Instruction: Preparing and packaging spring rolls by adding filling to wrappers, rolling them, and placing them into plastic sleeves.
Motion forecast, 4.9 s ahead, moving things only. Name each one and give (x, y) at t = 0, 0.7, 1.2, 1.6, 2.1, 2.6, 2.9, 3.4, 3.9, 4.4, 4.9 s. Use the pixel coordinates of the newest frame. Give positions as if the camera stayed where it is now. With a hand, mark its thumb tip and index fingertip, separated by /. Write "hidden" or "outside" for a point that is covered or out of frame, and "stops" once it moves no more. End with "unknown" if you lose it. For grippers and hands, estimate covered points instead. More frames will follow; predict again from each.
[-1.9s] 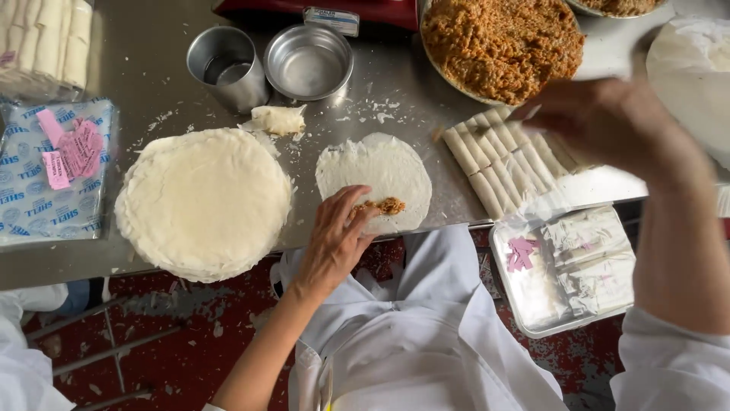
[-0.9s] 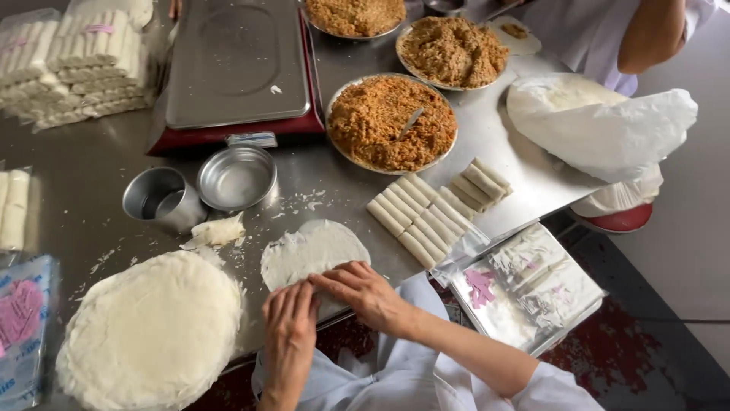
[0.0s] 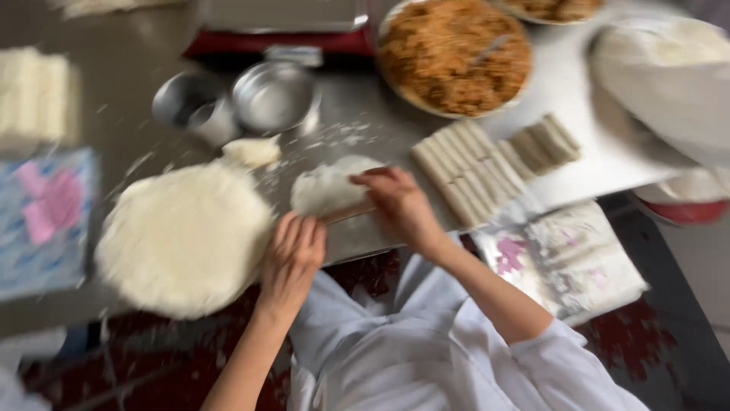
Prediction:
spring roll wrapper with filling: (340, 194) (350, 187) (351, 187) (333, 186) (339, 188) (338, 184) (336, 181) (339, 178) (338, 182) (336, 181) (339, 191)
left hand: (322, 229)/(318, 230) (335, 216)/(337, 219) (342, 227)/(350, 211) (338, 234)/(348, 211) (328, 206)/(329, 211) (325, 200)/(329, 202) (329, 204)/(330, 199) (334, 201)/(343, 188) (333, 214)/(341, 190) (334, 217)/(341, 192) (340, 206)/(343, 192)
right hand: (373, 190)/(354, 186) (346, 216)/(325, 172) (378, 206)/(365, 202) (350, 214)/(339, 214) (350, 198)/(352, 195) (349, 189)/(340, 163) (354, 193)/(342, 161) (331, 155)/(325, 135) (283, 132)/(268, 113) (329, 189)/(312, 148) (310, 177)/(292, 155)

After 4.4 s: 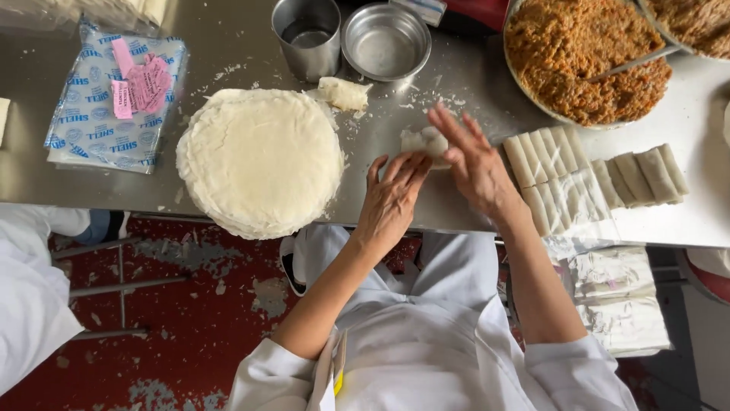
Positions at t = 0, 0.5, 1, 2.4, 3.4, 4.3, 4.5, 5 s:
spring roll wrapper with filling: (424, 148) (421, 160) (431, 148) (426, 185) (464, 211) (494, 196) (518, 210) (631, 275)
left hand: (413, 183)/(431, 161) (420, 175)/(428, 162) (416, 150)/(416, 149) (419, 195)/(422, 181) (468, 223)/(472, 204) (473, 194)/(490, 172) (508, 215)/(526, 175) (551, 152)/(559, 129)
right hand: (436, 152)/(429, 106) (416, 136)/(404, 107) (442, 146)/(443, 143) (433, 195)/(427, 183) (474, 213)/(483, 201) (496, 211)/(510, 165) (507, 220)/(517, 197) (634, 277)/(619, 260)

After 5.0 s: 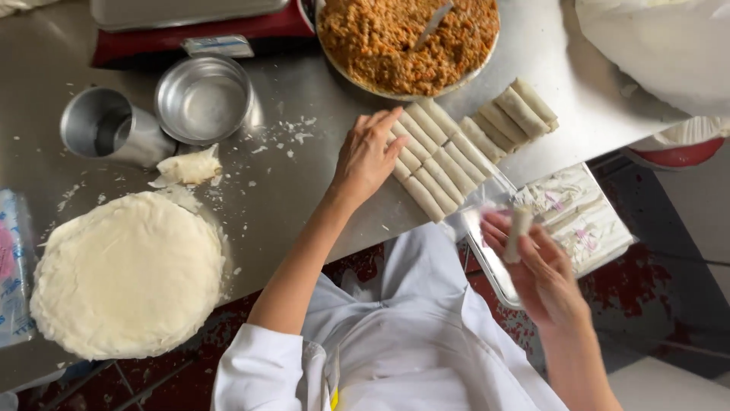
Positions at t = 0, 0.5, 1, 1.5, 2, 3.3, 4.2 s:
spring roll wrapper with filling: (518, 233) (446, 215) (385, 146) (218, 226) hidden hidden (336, 200)
clear plastic sleeve of spring rolls: (436, 160) (369, 206) (294, 203) (271, 206) (288, 203) (292, 202) (297, 201)
spring roll: hidden hidden (292, 186) (292, 186) (296, 192) (384, 173) (438, 142)
left hand: (403, 139)/(402, 111) (342, 237)/(322, 201) (335, 234)/(316, 201) (245, 221)/(207, 187) (320, 234)/(290, 209) (315, 207)/(297, 181) (315, 194)/(316, 181)
right hand: (517, 237)/(507, 219) (452, 223)/(443, 211) (392, 168)/(392, 156) (390, 181)/(393, 178) (365, 200)/(363, 200) (429, 168)/(437, 181) (445, 145)/(453, 141)

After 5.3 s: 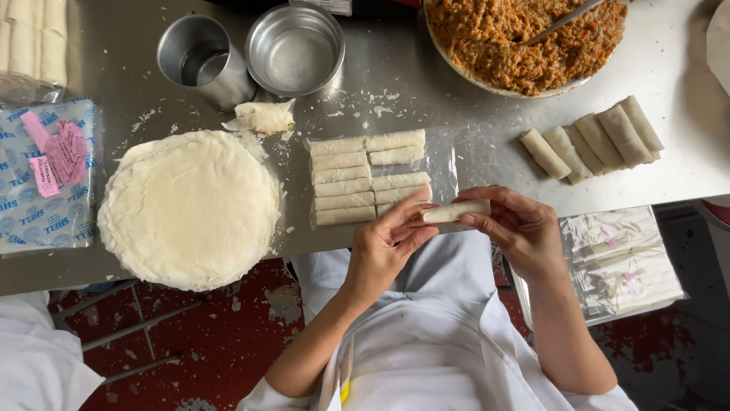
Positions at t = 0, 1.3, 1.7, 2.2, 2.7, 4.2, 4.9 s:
spring roll wrapper with filling: (455, 212) (452, 219) (504, 171) (457, 163) (507, 178) (419, 166) (392, 167)
left hand: (433, 231)/(426, 190) (426, 227)/(429, 207) (368, 211)/(329, 151) (312, 206)/(316, 182) (400, 167)/(457, 148) (333, 204)/(344, 192) (376, 195)/(363, 148)
right hand: (461, 222)/(465, 198) (455, 224)/(452, 201) (510, 177)/(516, 153) (463, 161)/(457, 142) (517, 181)/(520, 158) (444, 162)/(435, 160) (439, 171)/(426, 159)

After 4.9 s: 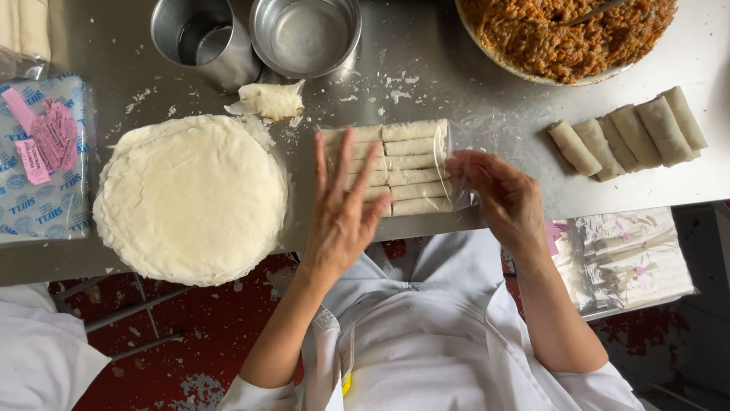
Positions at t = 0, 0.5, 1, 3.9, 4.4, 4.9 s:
clear plastic sleeve of spring rolls: (386, 170) (390, 167) (394, 175) hidden (451, 191) (447, 195)
left hand: (394, 193)/(380, 141) (403, 181)/(383, 122) (462, 156)/(459, 97) (409, 180)/(385, 140) (469, 228)/(471, 185) (443, 211)/(442, 174)
right hand: (464, 168)/(450, 155) (478, 149)/(466, 117) (486, 181)/(487, 138) unknown

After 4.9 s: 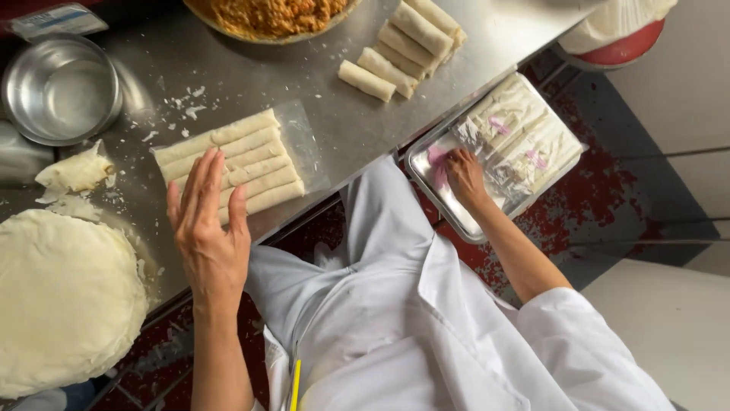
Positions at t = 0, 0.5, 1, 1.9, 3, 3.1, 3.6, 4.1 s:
clear plastic sleeve of spring rolls: (232, 170) (226, 165) (232, 172) (194, 168) (228, 188) (255, 202) (462, 220) (511, 101)
pink paper label: hidden (454, 159) (337, 139) (231, 161) (252, 186) (276, 205) (460, 231) (498, 114)
left hand: (245, 186)/(222, 154) (285, 182)/(279, 154) (290, 138)/(308, 133) (231, 170)/(217, 141) (268, 227)/(290, 205) (263, 215)/(285, 199) (472, 228)/(464, 222) (480, 124)/(459, 121)
right hand: (447, 163)/(446, 163) (445, 161)/(446, 158) (337, 138)/(340, 132) (256, 168)/(244, 83) (307, 234)/(284, 186) (321, 266)/(301, 227) (499, 178)/(462, 168) (539, 86)/(545, 79)

